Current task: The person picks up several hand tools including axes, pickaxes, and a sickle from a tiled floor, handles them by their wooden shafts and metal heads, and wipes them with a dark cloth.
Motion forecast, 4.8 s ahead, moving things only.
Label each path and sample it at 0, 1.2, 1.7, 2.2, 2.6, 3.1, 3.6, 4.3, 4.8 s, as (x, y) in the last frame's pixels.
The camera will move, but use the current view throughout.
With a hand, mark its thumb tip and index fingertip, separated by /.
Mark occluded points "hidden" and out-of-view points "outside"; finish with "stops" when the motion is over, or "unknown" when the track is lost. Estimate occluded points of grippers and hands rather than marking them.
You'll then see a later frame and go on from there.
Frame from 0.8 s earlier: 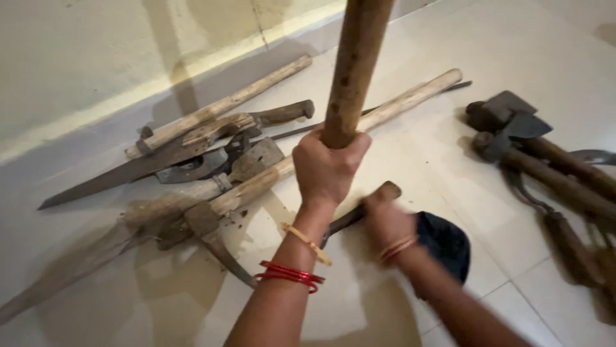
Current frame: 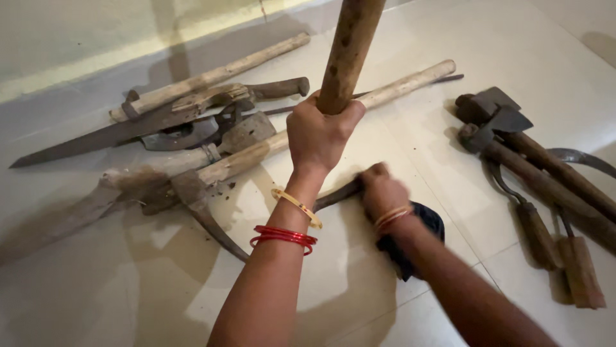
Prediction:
long-handled mattock with narrow curved blade: (334, 98) (331, 97) (331, 98) (334, 102) (336, 101) (336, 101) (335, 100) (324, 93) (294, 73)
dark cloth: (420, 233) (422, 231) (421, 229) (420, 231) (390, 231) (420, 233) (408, 236) (411, 231) (400, 236)
left hand: (358, 103)/(345, 114) (354, 103)/(340, 121) (353, 103)/(341, 122) (357, 105)/(344, 120) (358, 107)/(343, 124) (358, 108)/(343, 124) (357, 106)/(343, 123) (349, 98)/(337, 122) (320, 79)/(314, 88)
right hand: (367, 190)/(359, 179) (358, 193)/(353, 184) (360, 184)/(357, 179) (358, 188)/(353, 183) (384, 185)/(374, 186) (417, 179)/(415, 160) (403, 179)/(417, 174) (360, 197)/(353, 189) (398, 191)/(403, 181)

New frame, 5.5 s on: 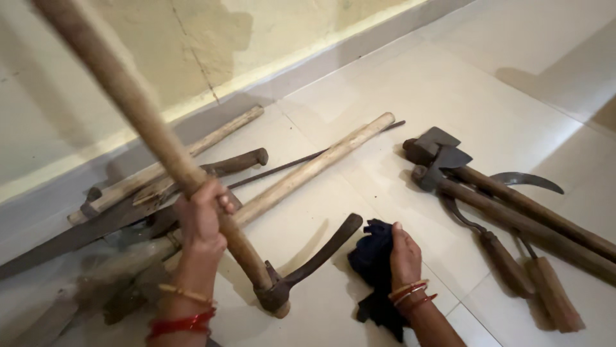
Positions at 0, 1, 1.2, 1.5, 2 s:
long-handled mattock with narrow curved blade: (187, 175) (156, 226) (185, 202) (344, 156) (495, 234)
dark cloth: (377, 275) (386, 286) stops
left hand: (224, 187)/(220, 188) (202, 225)/(195, 237) (231, 209)/(223, 219) (356, 174)/(341, 162) (465, 208)/(473, 207)
right hand: (394, 222)/(380, 228) (385, 187)/(381, 183) (379, 181)/(379, 164) (404, 142)/(364, 114) (545, 277)/(519, 233)

